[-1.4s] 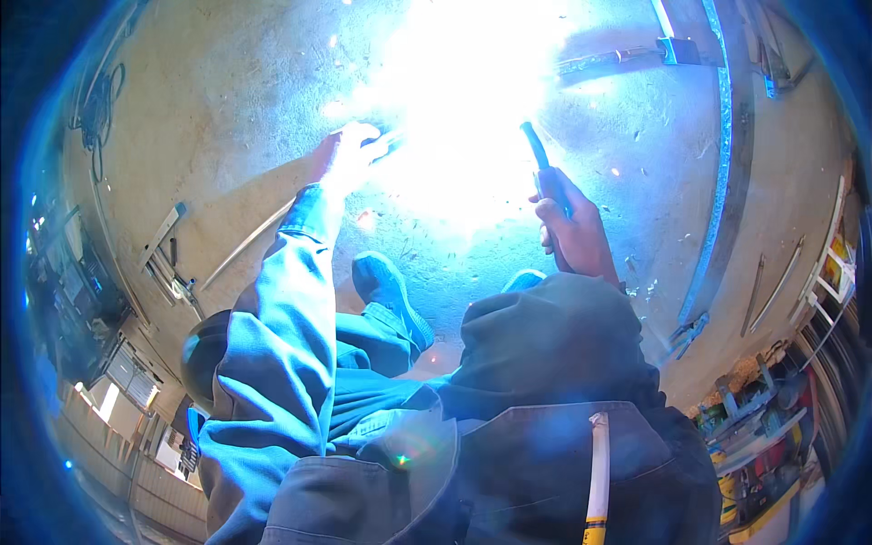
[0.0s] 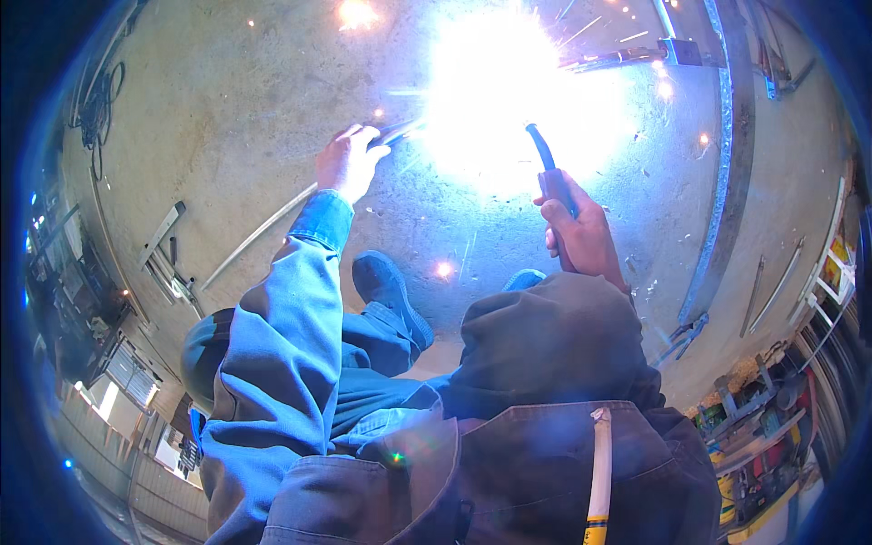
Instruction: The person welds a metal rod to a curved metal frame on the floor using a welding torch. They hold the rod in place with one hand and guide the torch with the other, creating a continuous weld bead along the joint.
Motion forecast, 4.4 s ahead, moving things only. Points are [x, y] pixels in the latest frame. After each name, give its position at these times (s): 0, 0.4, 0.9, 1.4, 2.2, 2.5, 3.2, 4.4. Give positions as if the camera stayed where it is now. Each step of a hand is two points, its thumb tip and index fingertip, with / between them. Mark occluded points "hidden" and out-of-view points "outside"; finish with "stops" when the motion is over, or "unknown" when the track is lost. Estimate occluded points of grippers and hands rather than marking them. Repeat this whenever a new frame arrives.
welding torch with red handle: [550, 169] [548, 169] [565, 174] [583, 241] [566, 140] [582, 134] [547, 179] [541, 171]
long silver metal rod: [384, 140] [384, 142] [389, 139] [418, 129] [403, 138] stops
left hand: [385, 149]/[374, 134] [384, 148]/[375, 135] [388, 149]/[379, 136] [406, 138]/[393, 124] [395, 150]/[386, 134] [397, 151]/[387, 134] [393, 150]/[380, 139] [392, 152]/[380, 138]
right hand: [544, 204]/[547, 176] [545, 201]/[541, 183] [557, 208]/[554, 183] [577, 280]/[581, 252] [559, 181]/[554, 155] [575, 172]/[570, 151] [544, 217]/[549, 193] [535, 197]/[533, 187]

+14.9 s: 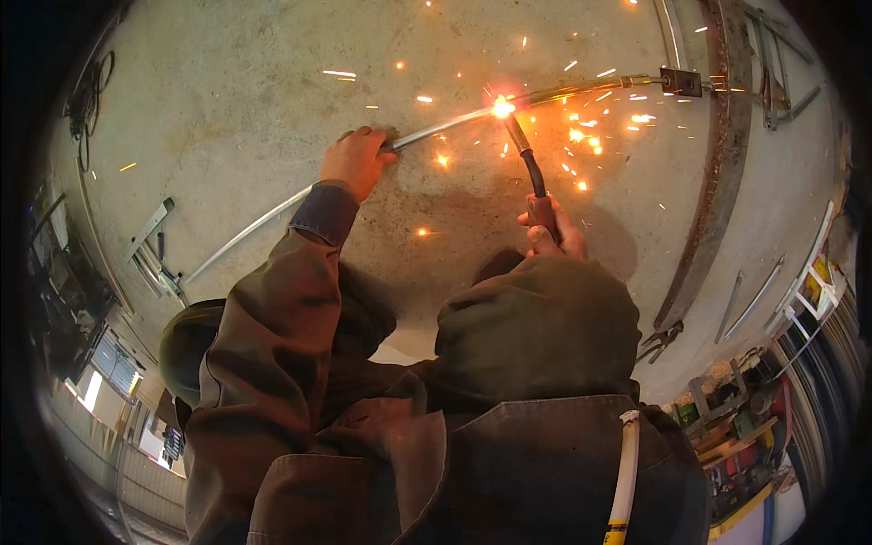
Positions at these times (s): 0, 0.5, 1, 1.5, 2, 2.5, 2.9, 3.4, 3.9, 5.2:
long silver metal rod: [392, 144] [392, 145] [391, 144] [391, 145] [392, 144] [392, 143] [278, 212] [393, 144] stops

